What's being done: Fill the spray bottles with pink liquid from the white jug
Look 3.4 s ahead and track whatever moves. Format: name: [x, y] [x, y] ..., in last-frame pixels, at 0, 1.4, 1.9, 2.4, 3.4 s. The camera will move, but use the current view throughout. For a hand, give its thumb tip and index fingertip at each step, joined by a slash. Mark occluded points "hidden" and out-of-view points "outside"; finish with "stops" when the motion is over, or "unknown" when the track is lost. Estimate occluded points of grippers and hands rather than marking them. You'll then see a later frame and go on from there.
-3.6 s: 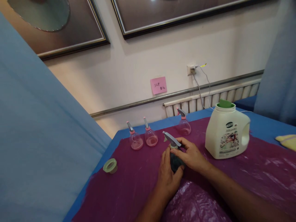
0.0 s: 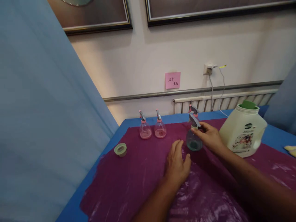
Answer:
teal spray bottle: [194, 138] [178, 123] stops
clear pink spray bottle body: hidden [195, 124] [199, 135] [193, 152] [192, 153]
grey and pink spray head: [194, 110] [193, 110] [198, 110] [191, 135] [190, 140]
left hand: [187, 156]/[183, 141] [188, 157]/[189, 146] [188, 153]/[184, 139] [194, 157]/[189, 143] [194, 158]/[190, 142]
right hand: [191, 128]/[192, 125] [191, 117]/[198, 112] [192, 118]/[196, 116] [187, 143]/[190, 139] [189, 144]/[190, 138]

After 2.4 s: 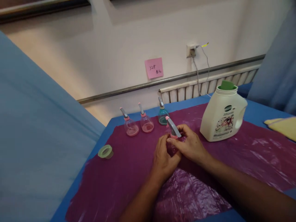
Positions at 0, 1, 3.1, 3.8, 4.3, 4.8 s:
clear pink spray bottle body: [174, 147] [173, 148] hidden [172, 140] [172, 141] [173, 142]
grey and pink spray head: [173, 128] [172, 134] [126, 179] stops
left hand: [179, 149]/[172, 136] [178, 151]/[173, 135] [180, 151]/[172, 133] [177, 146]/[165, 129] stops
right hand: [169, 138]/[173, 133] [171, 138]/[173, 131] [166, 162]/[155, 156] [232, 111]/[233, 106] [233, 109]/[230, 110] [237, 102]/[238, 103]

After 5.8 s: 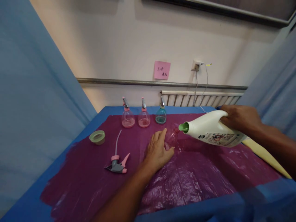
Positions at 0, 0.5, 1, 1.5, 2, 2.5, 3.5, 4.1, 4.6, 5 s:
white jug with green spout: [215, 129] [213, 128] [213, 128] [213, 129] [213, 129] [213, 127] [214, 124] [215, 123] stops
right hand: [222, 116]/[222, 115] [221, 116]/[221, 116] [220, 115]/[222, 116] [220, 115]/[221, 116] [221, 116]/[221, 117] [221, 114]/[223, 115] [222, 110]/[223, 110] [220, 109]/[223, 108] [220, 108]/[223, 108] [217, 107]/[222, 107]

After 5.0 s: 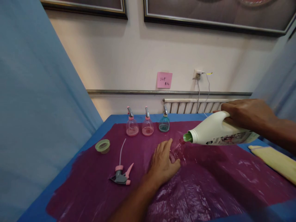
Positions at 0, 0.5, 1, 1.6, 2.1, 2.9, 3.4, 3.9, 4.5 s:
white jug with green spout: [220, 130] [220, 130] [219, 130] [219, 130] [219, 129] [219, 128] [220, 128] [219, 129] [210, 138]
right hand: [222, 115]/[227, 115] [222, 114]/[226, 114] [225, 115]/[227, 114] [224, 114]/[226, 113] [224, 113]/[227, 113] [221, 112]/[226, 112] [220, 112]/[226, 112] [220, 112]/[226, 112] [219, 123]/[218, 124]

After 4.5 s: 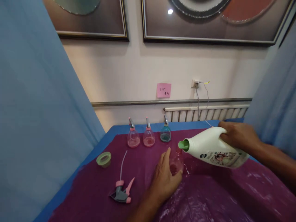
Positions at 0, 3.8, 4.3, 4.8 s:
grey and pink spray head: [121, 195] [185, 140] [185, 146] [182, 146]
white jug with green spout: [215, 147] [229, 142] stops
left hand: [178, 171]/[169, 148] [181, 171]/[175, 151] stops
right hand: [222, 131]/[221, 132] [175, 145]/[173, 143] [179, 151]/[173, 148] [177, 152]/[175, 150]

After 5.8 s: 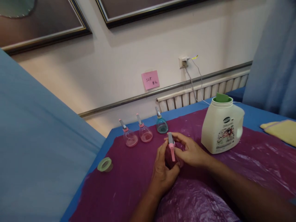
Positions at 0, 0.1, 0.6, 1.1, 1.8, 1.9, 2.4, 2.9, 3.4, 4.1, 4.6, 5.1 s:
grey and pink spray head: [171, 143] [172, 143] [170, 142] [168, 140] [170, 140] [170, 140] [170, 137] [170, 136] [172, 137] [173, 136] [174, 136] [176, 137]
right hand: [171, 149]/[166, 137] [171, 148]/[168, 131] [171, 148]/[170, 132] [169, 148]/[167, 139] [172, 147]/[168, 134] [173, 148]/[168, 135] [170, 149]/[170, 142] [172, 144]/[171, 140] [173, 147]/[169, 142] [173, 147]/[173, 142] [173, 147]/[173, 141] [172, 147]/[176, 142]

